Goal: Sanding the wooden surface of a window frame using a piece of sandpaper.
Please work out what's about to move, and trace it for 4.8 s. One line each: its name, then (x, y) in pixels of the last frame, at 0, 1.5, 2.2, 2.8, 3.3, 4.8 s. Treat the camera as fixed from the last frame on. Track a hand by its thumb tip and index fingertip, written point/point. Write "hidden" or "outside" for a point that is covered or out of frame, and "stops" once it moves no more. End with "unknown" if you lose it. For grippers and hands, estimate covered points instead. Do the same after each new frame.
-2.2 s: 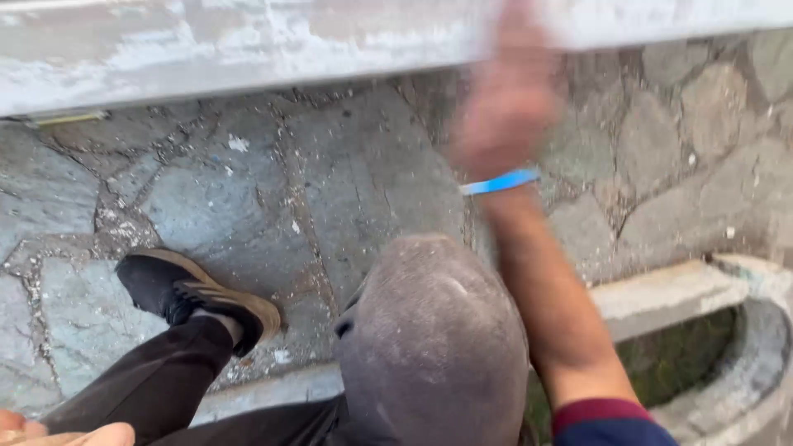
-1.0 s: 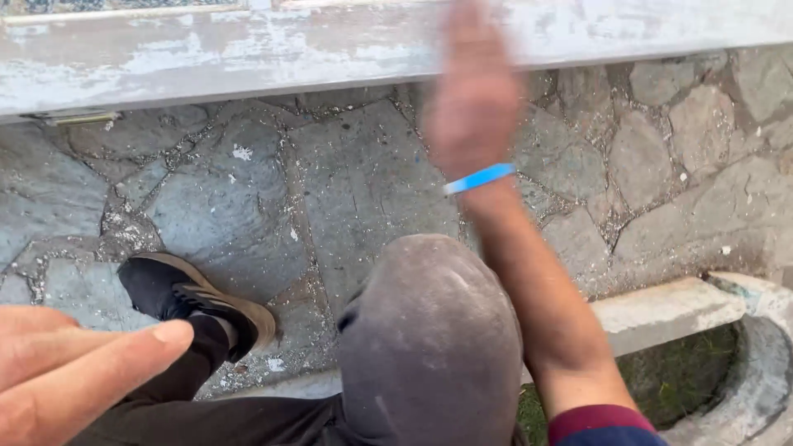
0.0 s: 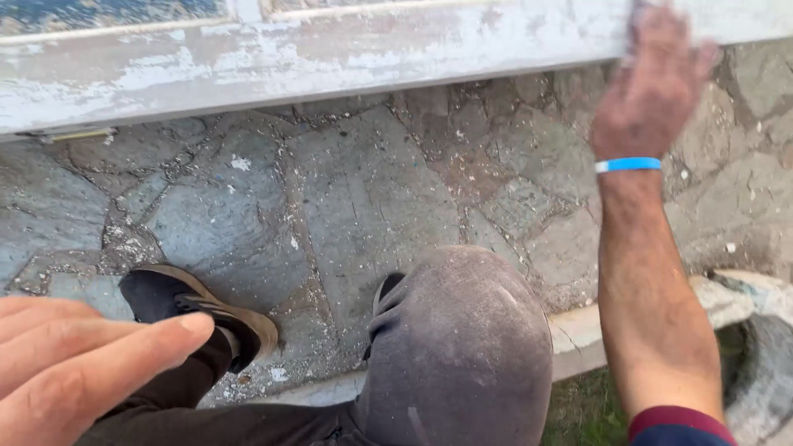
folded piece of sandpaper: (644, 25) (470, 72) (321, 238) (249, 219) (65, 239) (305, 129)
left hand: (167, 410)/(190, 341) (155, 356)/(134, 244) (303, 238)/(289, 225) (206, 242)/(195, 183) (59, 248)/(25, 215) (251, 120)/(296, 113)
right hand: (578, 55)/(585, 9) (484, 80)/(476, 61) (469, 102)/(508, 17) (592, 83)/(638, 6) (362, 123)/(383, 49) (600, 333)/(522, 278)

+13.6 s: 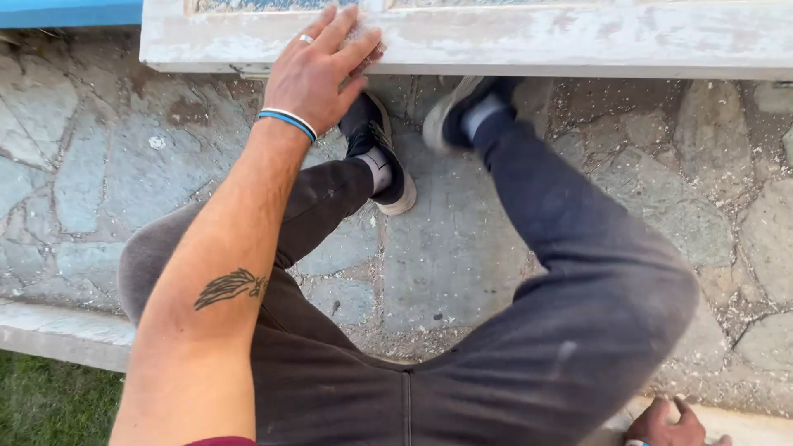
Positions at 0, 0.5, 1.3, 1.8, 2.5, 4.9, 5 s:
folded piece of sandpaper: (369, 52) (314, 56) (247, 88) (235, 5) (234, 19) (262, 97) (240, 95)
left hand: (365, 69)/(373, 30) (304, 62)/(315, 47) (242, 111)/(239, 97) (230, 19)/outside (223, 26)/outside (228, 104)/(228, 72) (223, 104)/(223, 71)
right hand: (693, 417)/(709, 418) (606, 110)/(666, 51) (550, 84)/(614, 24) (571, 97)/(632, 6) (578, 104)/outside unknown

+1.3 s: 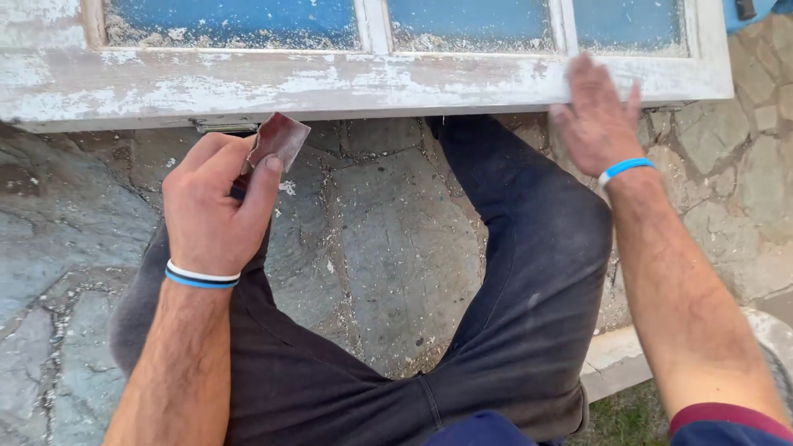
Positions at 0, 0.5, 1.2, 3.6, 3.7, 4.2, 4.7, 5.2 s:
folded piece of sandpaper: (278, 141) (235, 36) (238, 53) (260, 148) (227, 148) (96, 228) outside (206, 430)
left hand: (273, 170)/(265, 153) (228, 54)/(224, 18) (226, 63)/(218, 28) (211, 163)/(211, 121) (201, 163)/(200, 120) (153, 143)/(154, 104) outside (207, 443)/(197, 426)
right hand: (557, 112)/(575, 63) (533, 119)/(567, 48) (545, 124)/(582, 41) unknown

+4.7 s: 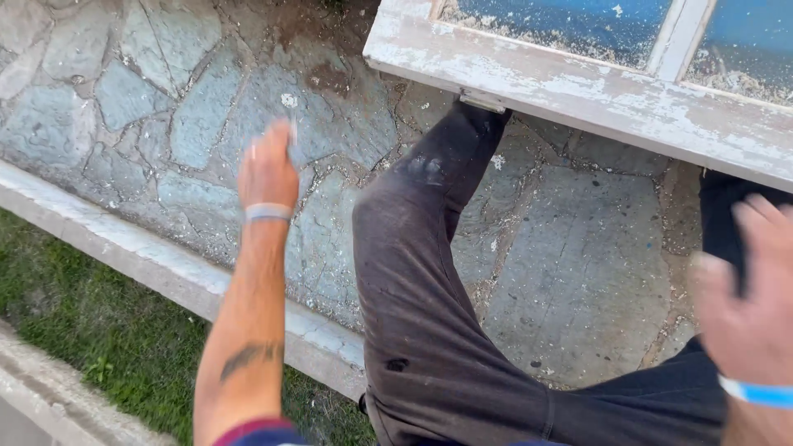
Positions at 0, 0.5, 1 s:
folded piece of sandpaper: (291, 139) (349, 300) (347, 303)
left hand: (293, 155)/(304, 139) (345, 308)/(345, 294) (347, 313)/(346, 301)
right hand: (674, 226)/(717, 176) (416, 111)/(450, 42) (368, 100)/(375, 30)

